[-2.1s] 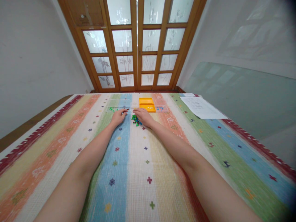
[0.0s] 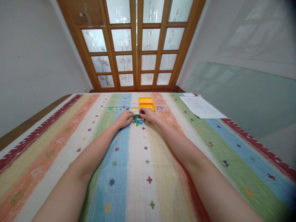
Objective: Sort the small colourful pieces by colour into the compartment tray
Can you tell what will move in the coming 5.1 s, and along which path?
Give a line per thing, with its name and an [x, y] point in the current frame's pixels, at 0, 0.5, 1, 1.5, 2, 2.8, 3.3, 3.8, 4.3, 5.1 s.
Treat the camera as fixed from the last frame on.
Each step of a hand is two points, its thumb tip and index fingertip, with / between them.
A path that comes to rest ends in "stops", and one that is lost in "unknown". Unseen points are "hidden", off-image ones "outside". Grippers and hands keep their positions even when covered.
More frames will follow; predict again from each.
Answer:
left hand: [133, 118]/[136, 117] [130, 116]/[132, 116] [130, 116]/[132, 115] [131, 117]/[134, 115] [140, 124]/[139, 114] [138, 122]/[139, 115] [134, 118]/[136, 115] stops
right hand: [141, 115]/[140, 114] [138, 112]/[136, 111] [141, 110]/[139, 110] [148, 123]/[147, 116] [143, 121]/[145, 116] [139, 121]/[140, 116] [140, 121]/[138, 121] [140, 121]/[138, 121] [138, 121]/[138, 122] [139, 112]/[137, 108]

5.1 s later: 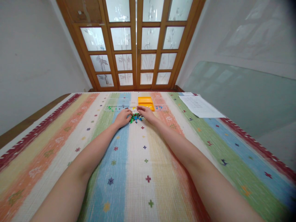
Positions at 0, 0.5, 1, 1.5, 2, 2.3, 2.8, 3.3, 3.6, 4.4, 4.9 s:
left hand: [131, 117]/[134, 117] [132, 118]/[135, 118] [134, 119]/[137, 118] [135, 120]/[138, 118] [133, 119]/[137, 117] [131, 116]/[134, 115] [114, 108]/[116, 107] [109, 108]/[109, 105] [112, 108]/[112, 104] [127, 118]/[128, 118] [128, 122]/[130, 121]
right hand: [138, 111]/[136, 108] [137, 111]/[135, 106] [136, 111]/[135, 106] [137, 111]/[135, 107] [140, 111]/[137, 109] [140, 112]/[137, 111] [138, 115]/[136, 116] [137, 121]/[133, 122] [137, 119]/[134, 120] [162, 104]/[159, 103] [158, 104]/[154, 104]

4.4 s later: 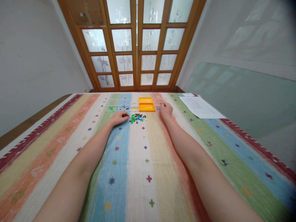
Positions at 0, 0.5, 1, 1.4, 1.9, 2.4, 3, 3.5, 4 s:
left hand: [128, 118]/[129, 118] [129, 122]/[131, 121] [129, 117]/[129, 116] [121, 111]/[121, 110] [121, 112]/[122, 112] [123, 113]/[124, 113] [121, 109]/[122, 107] [123, 111]/[124, 109] [121, 112]/[124, 111]
right hand: [163, 104]/[160, 103] [158, 105]/[155, 105] [149, 110]/[147, 110] [148, 111]/[146, 114] stops

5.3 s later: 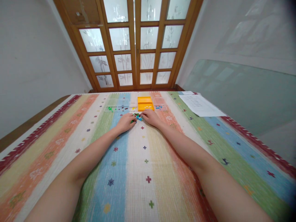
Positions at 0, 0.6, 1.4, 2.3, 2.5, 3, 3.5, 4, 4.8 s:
left hand: [135, 122]/[136, 123] [136, 118]/[136, 119] [135, 118]/[136, 118] [135, 122]/[136, 122] [135, 123]/[136, 123] [136, 123]/[136, 124] [133, 117]/[133, 117] [117, 107]/[117, 108] [123, 114]/[125, 109]
right hand: [142, 115]/[141, 117] [137, 119]/[137, 119] [139, 118]/[138, 118] [147, 114]/[146, 114] [148, 114]/[147, 114] [157, 106]/[156, 106] [156, 107]/[155, 106] [150, 111]/[147, 109] [148, 112]/[146, 113]

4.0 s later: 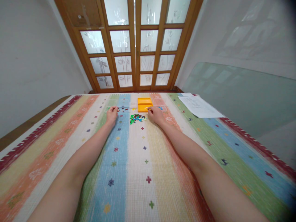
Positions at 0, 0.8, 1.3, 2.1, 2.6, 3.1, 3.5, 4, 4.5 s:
left hand: [118, 108]/[118, 109] [124, 115]/[125, 110] [129, 120]/[130, 120] [114, 110]/[114, 110] [109, 109]/[109, 107] unknown
right hand: [150, 111]/[147, 110] [148, 112]/[146, 113] [148, 113]/[146, 115] [139, 120]/[138, 121] [138, 121]/[138, 122] [138, 120]/[138, 122] [150, 109]/[149, 110] [151, 108]/[150, 106] [147, 117]/[145, 118]

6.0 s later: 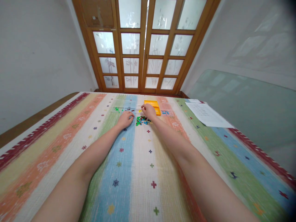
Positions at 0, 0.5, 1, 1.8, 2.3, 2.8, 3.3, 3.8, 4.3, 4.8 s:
right hand: [143, 109]/[142, 109] [138, 120]/[136, 120] [137, 121]/[136, 121] [138, 121]/[137, 121] [147, 112]/[145, 111] [156, 110]/[154, 108] [154, 111]/[152, 109] [154, 122]/[153, 122] [154, 123]/[150, 122] [152, 119]/[151, 119]

